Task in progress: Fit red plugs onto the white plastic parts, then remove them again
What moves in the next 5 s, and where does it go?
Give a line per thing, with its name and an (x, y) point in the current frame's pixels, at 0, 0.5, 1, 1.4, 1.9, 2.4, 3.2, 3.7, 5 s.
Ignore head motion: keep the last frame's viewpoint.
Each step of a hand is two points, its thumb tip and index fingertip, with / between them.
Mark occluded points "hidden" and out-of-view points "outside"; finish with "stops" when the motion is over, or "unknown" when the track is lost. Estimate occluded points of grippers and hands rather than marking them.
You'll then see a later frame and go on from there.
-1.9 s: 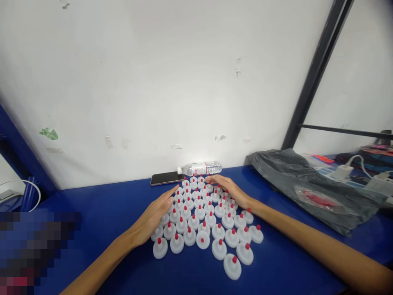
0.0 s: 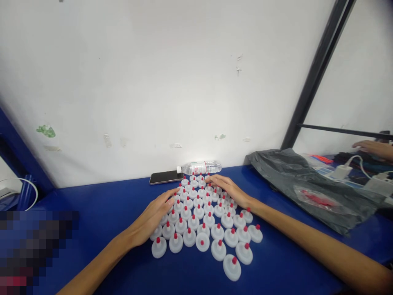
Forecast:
left hand: (173, 198)/(180, 187) (174, 198)/(180, 188) (177, 197)/(182, 187) (176, 197)/(182, 186) (174, 195)/(182, 186) (171, 196)/(179, 186) (165, 201)/(176, 187) (170, 198)/(179, 187) (171, 197)/(180, 192)

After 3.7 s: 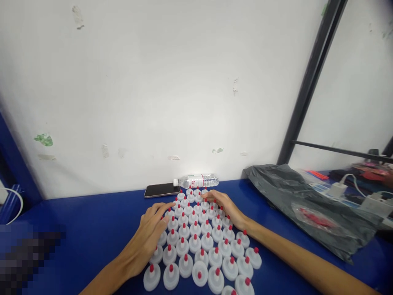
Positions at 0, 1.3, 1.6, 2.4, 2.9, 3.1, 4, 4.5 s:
white plastic nozzle cap: (168, 216) (168, 216) (168, 216) (168, 216) (168, 216) (170, 217) (161, 213) (158, 216)
small red plug: (169, 210) hidden hidden hidden hidden hidden (160, 208) (157, 207)
left hand: (166, 215)/(176, 203) (167, 214)/(176, 208) (168, 216)/(178, 209) (172, 219)/(178, 210) (172, 218)/(178, 209) (171, 216)/(178, 208) (158, 204)/(165, 206) (162, 208)/(164, 208)
right hand: (214, 190)/(203, 198) (209, 194)/(202, 203) (206, 201)/(202, 203) stops

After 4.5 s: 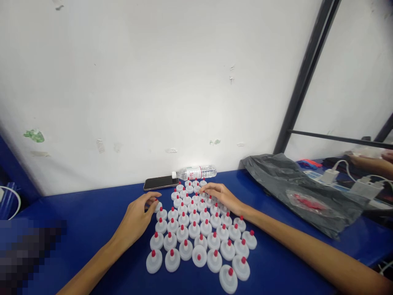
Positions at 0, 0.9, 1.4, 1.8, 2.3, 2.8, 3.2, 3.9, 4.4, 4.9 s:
white plastic nozzle cap: (157, 206) (147, 203) (143, 203) hidden hidden hidden (146, 203) hidden hidden hidden
left hand: (160, 199)/(162, 199) (158, 195)/(158, 199) (151, 194)/(154, 203) (154, 195)/(149, 208) (153, 193)/(150, 206) (152, 196)/(148, 211) (153, 202)/(154, 200) (156, 195)/(153, 212) (157, 197)/(152, 213) (154, 199)/(156, 207)

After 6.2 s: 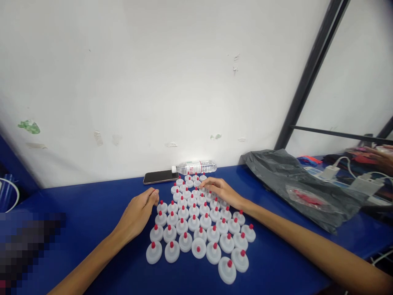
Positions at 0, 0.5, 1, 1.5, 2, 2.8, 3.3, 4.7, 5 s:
white plastic nozzle cap: hidden hidden hidden hidden hidden hidden hidden (196, 225) (219, 168)
left hand: (158, 190)/(156, 204) (154, 191)/(155, 205) (156, 192)/(155, 204) (157, 192)/(154, 203) (156, 192)/(156, 203) (153, 193)/(158, 195) (156, 192)/(160, 197) (187, 224)/(186, 236) (146, 185)/(143, 200)
right hand: (205, 185)/(200, 188) (204, 185)/(200, 188) (205, 186)/(199, 188) (204, 185)/(199, 188) (204, 185)/(200, 189) (204, 185)/(200, 189) (205, 186)/(200, 189) (191, 235)/(182, 215) (215, 173)/(213, 167)

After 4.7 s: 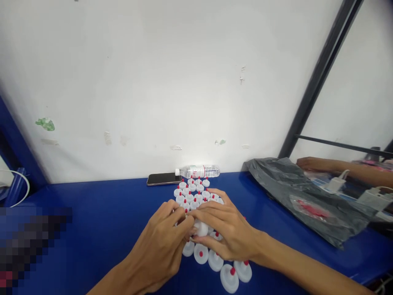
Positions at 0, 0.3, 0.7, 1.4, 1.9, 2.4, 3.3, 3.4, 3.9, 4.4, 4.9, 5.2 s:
white plastic nozzle cap: (201, 228) (224, 172) (222, 185) (221, 189) stops
small red plug: hidden hidden (148, 200) hidden hidden (153, 206) stops
white plastic nozzle cap: (165, 209) (165, 209) (165, 209) (165, 209) (176, 196) (200, 219) (233, 168) (230, 172) (228, 197) stops
small red plug: (165, 203) (165, 203) (165, 203) (165, 203) (170, 195) (160, 194) (144, 192) (143, 192) (143, 203) (145, 204) (148, 207) (148, 207)
white plastic nozzle cap: hidden (214, 196) (214, 196) (214, 196) (214, 196) (214, 196) (214, 196) (214, 196) (214, 196) (214, 196) (214, 181) (211, 204)
small red plug: hidden (215, 191) (215, 191) (215, 191) (215, 191) (215, 191) (215, 191) (215, 191) (215, 191) (215, 191) (217, 175) hidden
left hand: (191, 227)/(190, 239) (153, 185)/(148, 200) (150, 201)/(154, 201) (163, 201)/(169, 198) (167, 198)/(170, 196) (185, 222)/(194, 217) (143, 187)/(146, 189) (145, 193)/(148, 193) (144, 204)/(147, 210) (145, 206)/(149, 208) (151, 191)/(153, 194) (175, 211)/(181, 200)
right hand: (196, 238)/(187, 216) (219, 178)/(217, 171) (219, 183)/(220, 183) (220, 178)/(217, 179) (213, 188)/(209, 176) (195, 235)/(190, 211) (228, 169)/(227, 167) (225, 173)/(226, 172) (227, 193)/(228, 195) (214, 189)/(214, 191) (219, 176)/(220, 179) (202, 211)/(206, 199)

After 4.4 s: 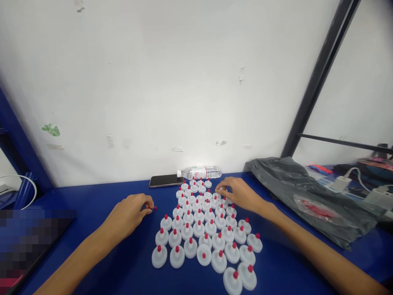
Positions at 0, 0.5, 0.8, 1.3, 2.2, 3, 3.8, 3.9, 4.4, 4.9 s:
white plastic nozzle cap: (217, 197) (215, 183) (213, 206) (205, 229) (220, 189) hidden hidden hidden hidden hidden
small red plug: (217, 192) (218, 177) hidden hidden (140, 203) hidden hidden hidden (145, 211) (145, 211)
white plastic nozzle cap: (208, 196) (208, 196) (208, 196) (208, 196) (208, 196) (208, 196) (209, 201) (205, 212) (200, 223) (219, 180)
small red plug: (208, 190) (208, 190) (208, 190) (208, 190) (208, 190) (208, 190) (203, 199) (198, 211) hidden hidden
left hand: (148, 209)/(152, 210) (153, 193)/(156, 196) (178, 213)/(183, 202) (186, 229)/(193, 232) (140, 205)/(142, 207) (143, 209)/(148, 208) (162, 197)/(164, 194) (174, 209)/(177, 203) (191, 218)/(187, 230) (140, 182)/(138, 192)
right hand: (216, 190)/(216, 192) (221, 178)/(221, 181) (204, 213)/(208, 201) (197, 256)/(190, 222) (217, 185)/(218, 185) (214, 190)/(209, 191) (209, 209)/(205, 197) (204, 223)/(202, 206) (199, 239)/(203, 227) (218, 183)/(213, 173)

